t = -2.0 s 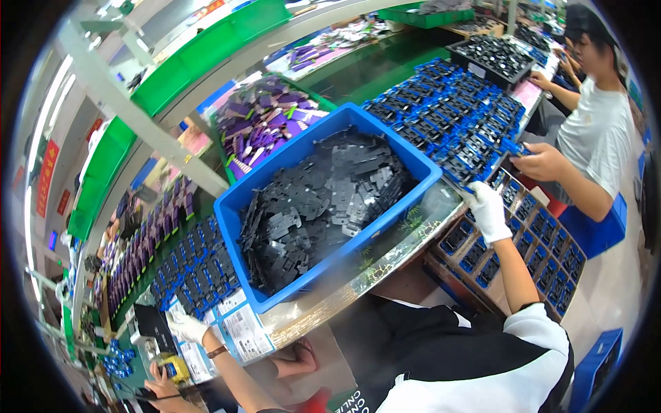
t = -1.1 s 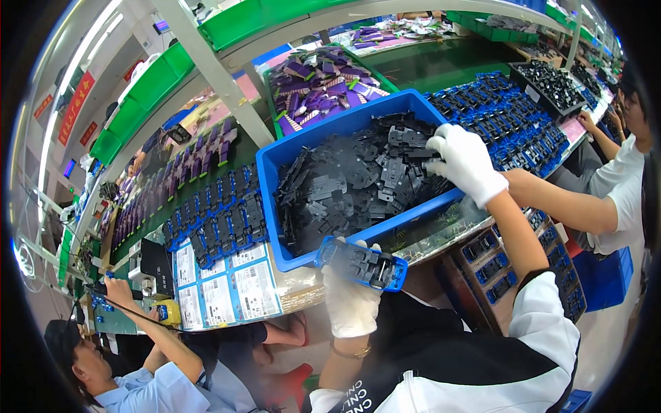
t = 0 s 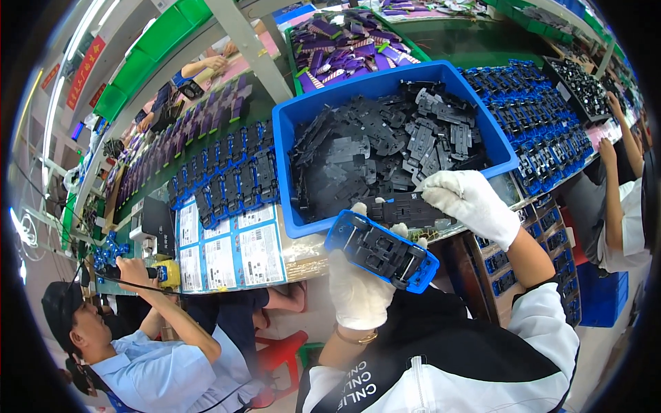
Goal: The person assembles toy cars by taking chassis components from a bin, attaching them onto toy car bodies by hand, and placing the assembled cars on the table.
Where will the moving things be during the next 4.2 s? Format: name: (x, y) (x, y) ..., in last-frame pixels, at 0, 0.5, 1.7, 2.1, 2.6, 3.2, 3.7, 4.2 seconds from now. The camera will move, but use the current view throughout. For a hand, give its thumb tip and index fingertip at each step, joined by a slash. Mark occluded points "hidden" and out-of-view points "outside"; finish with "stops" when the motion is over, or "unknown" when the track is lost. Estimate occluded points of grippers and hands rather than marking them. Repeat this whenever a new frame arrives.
blue toy car body: (382, 251) (381, 257) (390, 263) (379, 255) (373, 256) (366, 258) (360, 267) (303, 255)
black chassis plate: (405, 211) (408, 210) (392, 211) (388, 257) (375, 257) (366, 261) (358, 272) (300, 259)
left hand: (330, 255)/(361, 210) (323, 257)/(357, 218) (332, 262)/(372, 221) (337, 260)/(362, 222) (370, 255)/(355, 228) (357, 258)/(335, 230) (356, 270)/(333, 245) (288, 261)/(292, 244)
right hand: (427, 199)/(421, 193) (419, 219)/(414, 209) (419, 235)/(410, 204) (405, 286)/(395, 250) (392, 280)/(380, 248) (393, 284)/(390, 240) (397, 267)/(389, 242) (380, 284)/(376, 243)

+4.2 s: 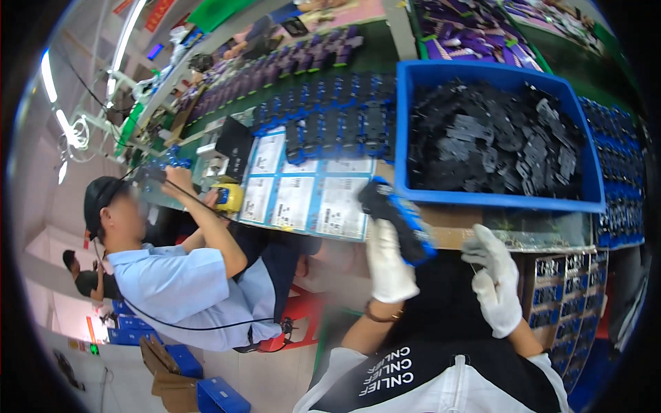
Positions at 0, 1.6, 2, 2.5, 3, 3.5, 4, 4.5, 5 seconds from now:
blue toy car body: hidden (551, 238) (490, 237) (480, 240) (477, 246) (478, 242) (477, 235) (468, 235) (463, 239)
black chassis plate: hidden hidden hidden (582, 133) (584, 125) (573, 148) (492, 240) (468, 237) (461, 243)
left hand: (382, 221)/(388, 205) (517, 243)/(533, 213) (455, 227)/(482, 205) (429, 227)/(472, 205) (425, 228)/(470, 209) (422, 226)/(470, 207) (426, 232)/(465, 205) (461, 233)/(461, 206) (449, 236)/(447, 210)
right hand: (472, 275)/(479, 232) (567, 279)/(572, 268) (577, 184)/(577, 172) (582, 147)/(578, 136) (583, 134)/(583, 132) (568, 163)/(572, 142) (487, 264)/(503, 211) (467, 260)/(479, 216) (482, 260)/(482, 230)

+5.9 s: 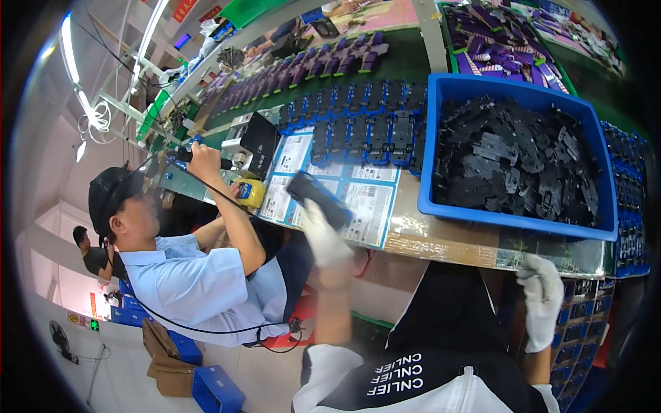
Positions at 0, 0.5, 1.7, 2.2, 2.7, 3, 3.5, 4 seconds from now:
blue toy car body: (320, 200) (295, 140) hidden hidden hidden hidden hidden hidden
black chassis plate: (318, 201) (295, 140) hidden hidden hidden hidden hidden hidden
blue toy car body: hidden hidden (508, 247) (504, 263) (517, 276) (502, 263) (503, 269) (502, 270)
black chassis plate: hidden hidden hidden (587, 173) (554, 228) (541, 232) (546, 249) (530, 244)
left hand: (314, 198)/(308, 190) (282, 148)/(284, 144) (482, 243)/(500, 218) (476, 256)/(496, 226) (489, 267)/(517, 235) (472, 249)/(498, 225) (477, 253)/(501, 229) (474, 248)/(503, 231)
right hand: (531, 278)/(529, 261) (590, 286)/(592, 279) (564, 261)/(566, 251) (593, 182)/(594, 183) (557, 234)/(559, 226) (539, 255)/(549, 229) (562, 259)/(591, 240) (532, 269)/(539, 247)

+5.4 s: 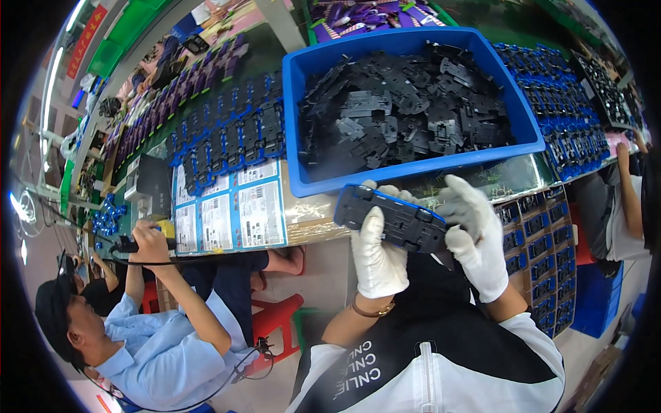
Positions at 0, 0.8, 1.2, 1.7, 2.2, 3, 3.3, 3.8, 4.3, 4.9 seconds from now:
blue toy car body: (393, 218) (363, 214) (176, 197) (175, 180) hidden hidden hidden hidden hidden hidden
black chassis plate: (390, 222) (360, 218) (176, 197) (175, 180) hidden hidden hidden hidden hidden hidden
blue toy car body: hidden hidden hidden (548, 151) (568, 160) (426, 188) (412, 181) (370, 208) (401, 235) (388, 230)
black chassis plate: hidden hidden hidden hidden hidden (477, 77) (451, 97) (386, 148) (444, 190) (397, 180)
left hand: (379, 212)/(373, 185) (352, 222)/(343, 200) (171, 198)/(167, 199) (165, 186)/(159, 186) (384, 194)/(384, 171) (382, 184)/(399, 151) (370, 177)/(394, 140) (320, 211)/(347, 165) (367, 218)/(400, 183) (342, 219)/(380, 181)
right hand: (442, 236)/(445, 188) (422, 241)/(418, 193) (495, 205)/(492, 191) (537, 191)/(544, 179) (567, 181)/(572, 179) (486, 76)/(492, 74) (485, 95)/(481, 100) (438, 140)/(431, 148) (411, 142)/(414, 139) (438, 209)/(439, 171)

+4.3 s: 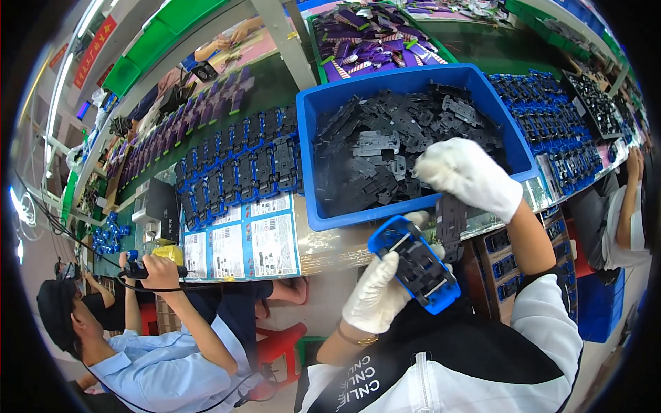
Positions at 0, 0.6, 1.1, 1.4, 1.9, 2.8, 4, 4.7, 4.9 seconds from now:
blue toy car body: (414, 264) (402, 261) (410, 271) (383, 254) (395, 253) (389, 248) (381, 252) (381, 254) (381, 260)
black chassis plate: (450, 223) (409, 216) (409, 197) (400, 252) (398, 253) (387, 251) (380, 255) (380, 257) (381, 263)
left hand: (385, 251)/(411, 218) (362, 252)/(391, 216) (373, 259)/(396, 223) (327, 273)/(355, 220) (392, 255)/(369, 219) (379, 241)/(360, 221) (366, 245)/(357, 231) (368, 253)/(365, 234) (369, 260)/(365, 241)
right hand: (422, 182)/(423, 178) (445, 240)/(446, 207) (433, 227)/(436, 196) (432, 282)/(437, 247) (418, 275)/(417, 253) (417, 275)/(421, 223) (412, 273)/(409, 234) (410, 278)/(412, 229) (409, 282)/(415, 232)

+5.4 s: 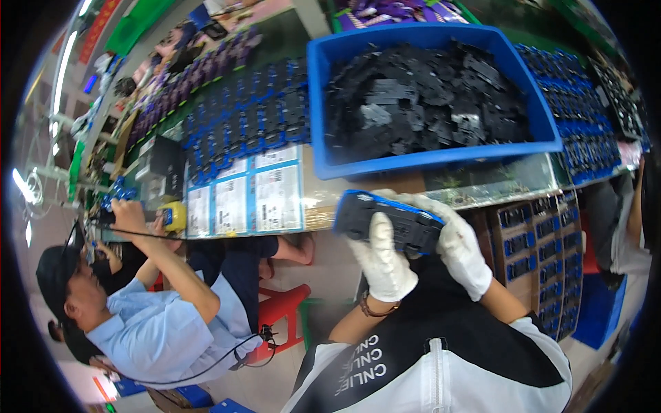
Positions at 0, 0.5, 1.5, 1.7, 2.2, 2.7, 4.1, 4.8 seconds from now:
blue toy car body: (389, 222) (320, 215) (354, 246) (355, 252) (352, 243) (348, 245) (319, 188) (364, 204)
black chassis plate: (387, 225) (318, 216) (354, 252) (354, 257) (351, 247) (347, 248) (319, 188) (364, 204)
left hand: (384, 219)/(371, 198) (311, 214)/(303, 200) (342, 233)/(328, 214) (331, 237)/(321, 223) (303, 234)/(300, 218) (304, 241)/(299, 226) (309, 164)/(297, 153) (505, 310)/(495, 307)
right hand: (433, 235)/(422, 199) (403, 245)/(393, 213) (381, 261)/(374, 229) (379, 271)/(372, 232) (379, 262)/(372, 225) (386, 251)/(372, 229) (476, 205)/(445, 190) (551, 167)/(511, 132)

